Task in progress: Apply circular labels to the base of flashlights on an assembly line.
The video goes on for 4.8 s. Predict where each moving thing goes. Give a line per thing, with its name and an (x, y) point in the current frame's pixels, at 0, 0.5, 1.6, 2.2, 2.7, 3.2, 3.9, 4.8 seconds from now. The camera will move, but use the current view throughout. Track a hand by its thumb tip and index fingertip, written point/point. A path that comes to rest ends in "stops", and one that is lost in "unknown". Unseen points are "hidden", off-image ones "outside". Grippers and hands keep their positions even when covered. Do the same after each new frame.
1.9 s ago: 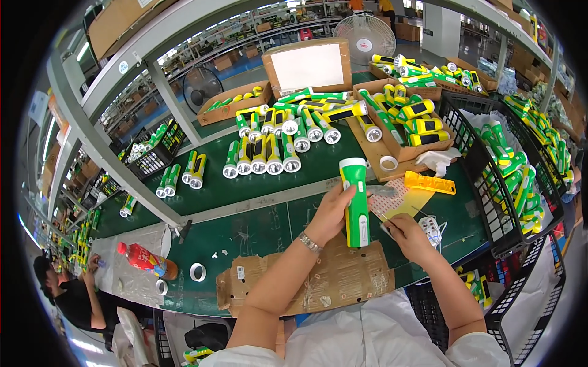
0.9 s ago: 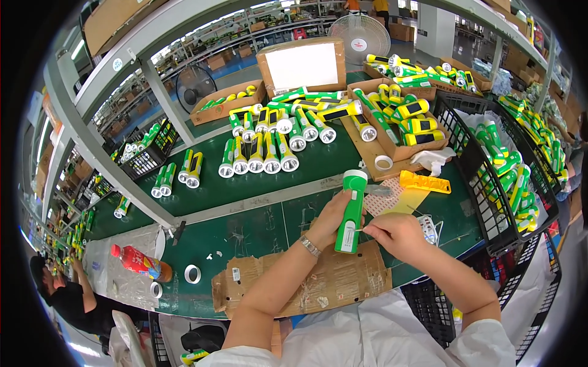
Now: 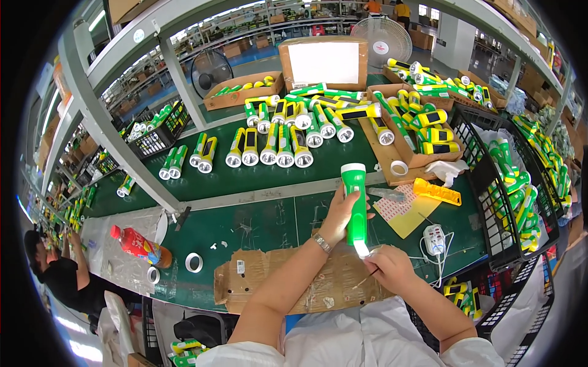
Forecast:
green and yellow flashlight: (356, 206) (355, 212) (476, 283) hidden hidden hidden hidden hidden
green and yellow flashlight: (300, 147) (300, 147) (300, 144) (296, 159) (314, 172) (313, 171) (312, 174) (367, 224)
white charging cable: (367, 258) (363, 256) (393, 250) hidden hidden hidden (404, 250) (385, 226)
thin metal pick: (365, 279) (365, 275) hidden hidden hidden hidden (403, 240) (398, 227)
left hand: (358, 189)/(360, 185) (356, 193)/(362, 196) (313, 155)/(294, 168) (309, 165)/(289, 159) (329, 185)/(307, 168) (330, 182)/(307, 166) (331, 181)/(309, 162) (346, 182)/(362, 181)
right hand: (366, 264)/(370, 261) (362, 261)/(367, 257) (451, 315)/(468, 312) (420, 269)/(427, 254) unknown

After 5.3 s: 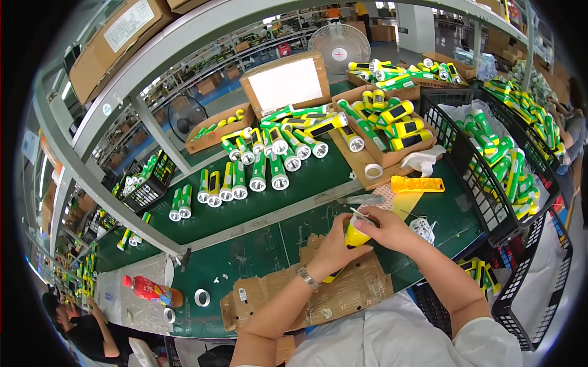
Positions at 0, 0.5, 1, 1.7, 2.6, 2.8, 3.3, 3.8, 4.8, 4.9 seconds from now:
green and yellow flashlight: (349, 243) (345, 291) (353, 231) (341, 228) (351, 242) (349, 239) (322, 216) (332, 233) (335, 212) (335, 213)
white charging cable: hidden hidden hidden (377, 234) (367, 236) (364, 232) hidden hidden (339, 263) (338, 263)
thin metal pick: (361, 215) (374, 280) (374, 253) (374, 228) (373, 225) (370, 225) (385, 222) (377, 242) (355, 284) (354, 284)
left hand: (367, 242)/(348, 215) (370, 292)/(375, 280) (353, 248)/(339, 231) (346, 247)/(335, 210) (350, 226)/(341, 204) (349, 224)/(338, 197) (334, 203)/(320, 191) (330, 214)/(347, 217) (334, 196)/(337, 193) (333, 196)/(337, 193)
right hand: (358, 224)/(361, 212) (365, 280)/(360, 264) (347, 211)/(350, 220) (378, 237)/(384, 230) (373, 237)/(378, 233) (368, 231)/(374, 229) (376, 225)/(380, 224) (357, 221)/(355, 208) (356, 265)/(357, 261) (354, 266)/(357, 263)

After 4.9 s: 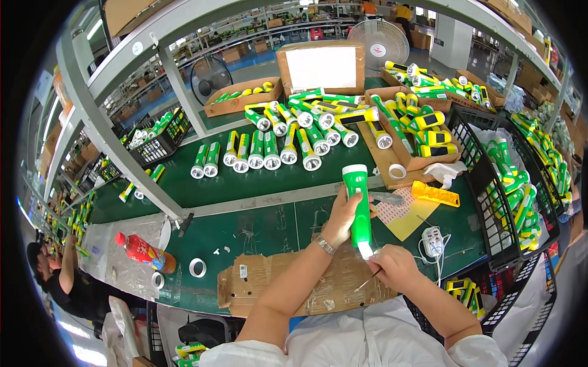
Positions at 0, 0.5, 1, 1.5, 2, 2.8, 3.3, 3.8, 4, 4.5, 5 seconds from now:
green and yellow flashlight: (358, 206) (358, 216) (369, 213) (369, 213) (477, 180) hidden hidden hidden hidden hidden hidden
green and yellow flashlight: (307, 150) (307, 150) (307, 150) (307, 150) (307, 150) (315, 155) (347, 195) (388, 233) (387, 233) (391, 232) (365, 206)
white charging cable: (370, 259) (369, 260) (420, 252) (420, 252) (420, 252) (420, 252) (396, 239) (419, 220) (417, 225) (418, 225) hidden
thin metal pick: (367, 282) (366, 281) hidden hidden hidden hidden hidden (404, 226) (405, 226) (394, 218) (411, 219)
left hand: (361, 189)/(363, 187) (360, 196)/(364, 200) (359, 190)/(375, 191) (353, 186)/(353, 175) (334, 183)/(329, 179) (330, 169)/(308, 163) (334, 182)/(330, 167) (362, 186)/(379, 192) (368, 190)/(377, 194) (372, 192)/(382, 194) (379, 205)/(359, 181)
right hand: (369, 263)/(374, 260) (363, 260)/(370, 258) (380, 225)/(371, 232) (395, 229)/(373, 232) (489, 197)/(471, 201) (470, 202)/(471, 193) (394, 249)/(398, 243) (401, 230)/(405, 228) (403, 232)/(406, 230) (400, 231)/(406, 228) (403, 220)/(406, 218)

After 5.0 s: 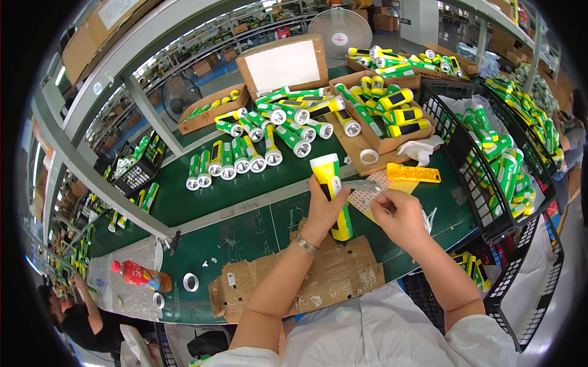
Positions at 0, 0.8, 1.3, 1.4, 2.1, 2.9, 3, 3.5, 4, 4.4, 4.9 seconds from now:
green and yellow flashlight: (333, 197) (340, 231) (339, 203) (340, 204) (329, 208) (354, 189) (432, 163) (502, 147) (511, 146) hidden hidden
green and yellow flashlight: (293, 140) (293, 140) (293, 140) (293, 140) (293, 140) (293, 140) (293, 140) (300, 140) (319, 151) (339, 210) (352, 225)
white charging cable: hidden hidden (347, 241) (346, 242) (339, 252) (370, 236) (373, 234) (373, 234) (373, 234) (375, 232) (364, 213)
thin metal pick: (384, 204) (365, 215) (353, 222) (352, 226) (346, 268) hidden hidden hidden hidden (369, 226) (374, 215)
left hand: (350, 193)/(327, 173) (345, 201)/(357, 210) (341, 186)/(335, 172) (343, 186)/(339, 175) (329, 187)/(337, 192) (340, 180)/(355, 177) (342, 178)/(348, 171) (311, 152)/(314, 140) (323, 159)/(308, 136) (309, 171)/(329, 169) (328, 180)/(349, 182)
right hand: (375, 206)/(379, 203) (355, 214)/(356, 208) (357, 237)/(359, 230) (354, 242)/(356, 234) (340, 255)/(346, 249) (389, 205)/(371, 207) (426, 209)/(423, 190) (506, 152)/(496, 155) (472, 151)/(465, 147) (374, 235)/(382, 229) (369, 220)/(375, 216)

